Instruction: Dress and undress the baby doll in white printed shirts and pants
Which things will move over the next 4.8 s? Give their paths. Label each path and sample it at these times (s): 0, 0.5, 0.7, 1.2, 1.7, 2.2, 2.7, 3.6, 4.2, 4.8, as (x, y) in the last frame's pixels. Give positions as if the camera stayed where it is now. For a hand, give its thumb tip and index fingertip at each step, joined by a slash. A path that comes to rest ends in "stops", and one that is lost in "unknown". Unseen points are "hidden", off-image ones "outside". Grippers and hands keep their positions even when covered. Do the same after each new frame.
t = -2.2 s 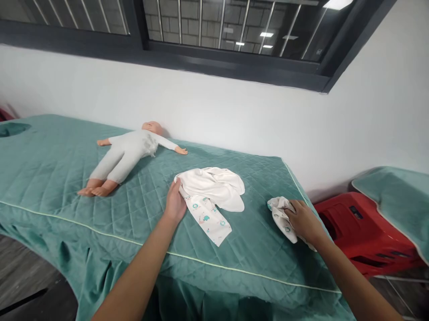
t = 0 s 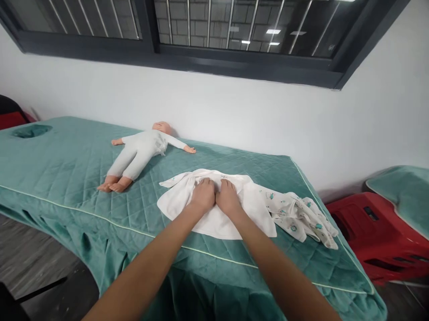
white printed baby shirt: (217, 205) (219, 201) (220, 193) (221, 179) (222, 177) (222, 177) (223, 176) (221, 176) stops
left hand: (211, 188)/(211, 185) (212, 179)/(207, 169) (212, 173)/(207, 163) (215, 162)/(210, 156) (216, 159)/(212, 156) (216, 159)/(211, 156) (215, 159)/(210, 156) (216, 160)/(209, 158) (216, 171)/(210, 163) (196, 180)/(198, 171)
right hand: (223, 189)/(223, 179) (227, 182)/(237, 175) (231, 176)/(237, 171) (229, 165)/(237, 160) (230, 163)/(237, 159) (229, 163)/(236, 160) (230, 163)/(238, 160) (228, 166)/(238, 162) (226, 177)/(236, 171) (224, 200)/(233, 188)

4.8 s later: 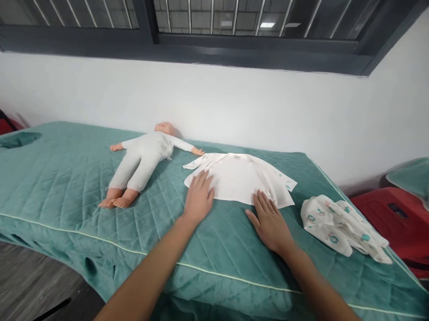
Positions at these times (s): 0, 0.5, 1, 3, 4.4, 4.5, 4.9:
left hand: (211, 188)/(212, 176) (189, 163)/(188, 163) (182, 160)/(179, 156) (182, 159)/(181, 159) (199, 167)/(200, 168) (217, 186)/(215, 188) (227, 195)/(219, 200)
right hand: (247, 210)/(253, 194) (267, 177)/(268, 168) (283, 178)/(291, 181) (299, 174)/(304, 173) (245, 187)/(248, 199) stops

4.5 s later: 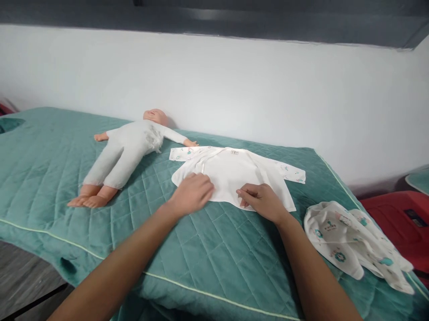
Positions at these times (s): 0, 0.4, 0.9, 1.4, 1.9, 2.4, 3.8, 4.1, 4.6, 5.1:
white printed baby shirt: (232, 177) (232, 177) (230, 178) (231, 176) (232, 175) (231, 178) (244, 186) (244, 186) (244, 186) (221, 186)
baby doll: (136, 140) (136, 140) (136, 140) (136, 140) (136, 140) (136, 140) (144, 133) (204, 140) (239, 163) (237, 166)
left hand: (208, 185)/(206, 187) (218, 197)/(209, 201) (202, 176)/(200, 183) (192, 169)/(188, 163) (188, 159)/(189, 163) (176, 153)/(179, 158) (124, 129)/(142, 144) (181, 136)/(192, 143) (225, 161)/(227, 167) (206, 159)/(206, 160)
right hand: (238, 190)/(241, 202) (237, 190)/(239, 200) (241, 185)/(238, 186) (232, 188)/(237, 175) (231, 187)/(237, 174) (257, 179)/(261, 169) unknown

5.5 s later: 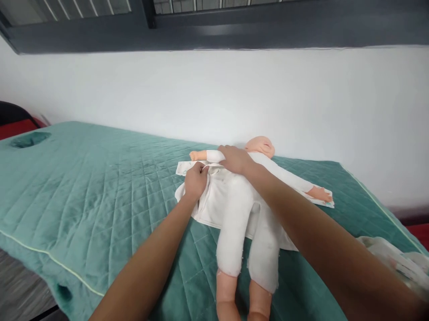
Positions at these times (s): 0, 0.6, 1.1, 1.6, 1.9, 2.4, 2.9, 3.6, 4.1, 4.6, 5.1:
white printed baby shirt: (218, 198) (221, 198) (220, 198) (220, 196) (219, 194) (218, 193) (251, 205) (261, 206) (261, 209) (253, 206) (250, 202)
baby doll: (249, 185) (259, 191) (258, 190) (255, 190) (260, 188) (257, 185) (255, 181) (247, 179) (241, 179) (240, 181) (242, 183)
left hand: (206, 166)/(206, 170) (200, 166)/(198, 167) (206, 167)/(206, 171) (205, 167)/(206, 167) (208, 172)/(206, 173) (221, 166)/(217, 169) (238, 158)/(240, 160) (239, 152)/(232, 155) (248, 158)/(244, 159) (228, 205)/(219, 190) (241, 217)/(239, 217)
right hand: (220, 161)/(219, 155) (221, 168)/(228, 166) (220, 170)/(227, 167) (223, 163)/(227, 157) (285, 165)/(288, 160) (291, 177)/(292, 178) (281, 175)/(282, 171) (269, 176)/(268, 167) (263, 178)/(262, 167) stops

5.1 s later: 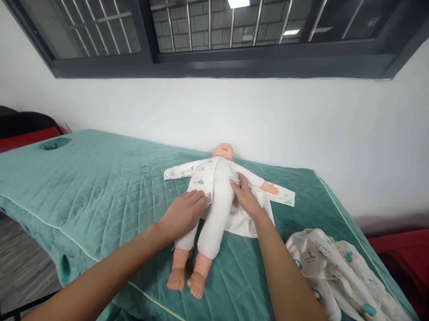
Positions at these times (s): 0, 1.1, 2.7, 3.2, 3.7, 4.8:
white printed baby shirt: (228, 201) (237, 208) (243, 198) (242, 197) (234, 188) (217, 176)
left hand: (206, 205)/(207, 207) (260, 180)/(268, 182) (257, 185)/(252, 186) (253, 184)/(251, 186) (235, 170)/(234, 170) (205, 162)/(207, 161)
right hand: (231, 180)/(237, 172) (233, 182)/(227, 174) (287, 166)/(282, 172) (273, 161)/(266, 166) (238, 169)/(238, 159) (203, 187)/(196, 182)

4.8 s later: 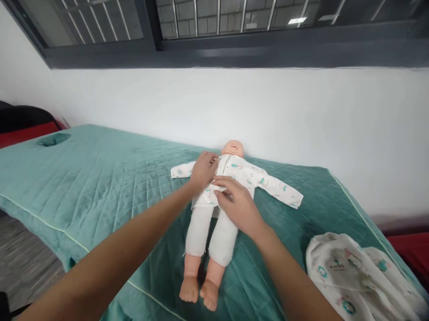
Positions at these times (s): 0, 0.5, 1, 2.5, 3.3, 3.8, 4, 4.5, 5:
white printed baby shirt: (231, 177) (222, 182) (225, 183) (224, 187) (234, 175) stops
baby doll: (227, 183) (227, 183) (227, 183) (227, 183) (236, 181) stops
left hand: (215, 161)/(218, 160) (198, 205)/(202, 190) (199, 210)/(205, 190) (196, 184)/(201, 185) (215, 156)/(223, 159) (184, 156)/(187, 155) (182, 157)/(185, 154) (182, 159)/(181, 155) (185, 155)/(181, 148)
right hand: (219, 190)/(211, 184) (238, 201)/(246, 187) (244, 219)/(246, 208) unknown

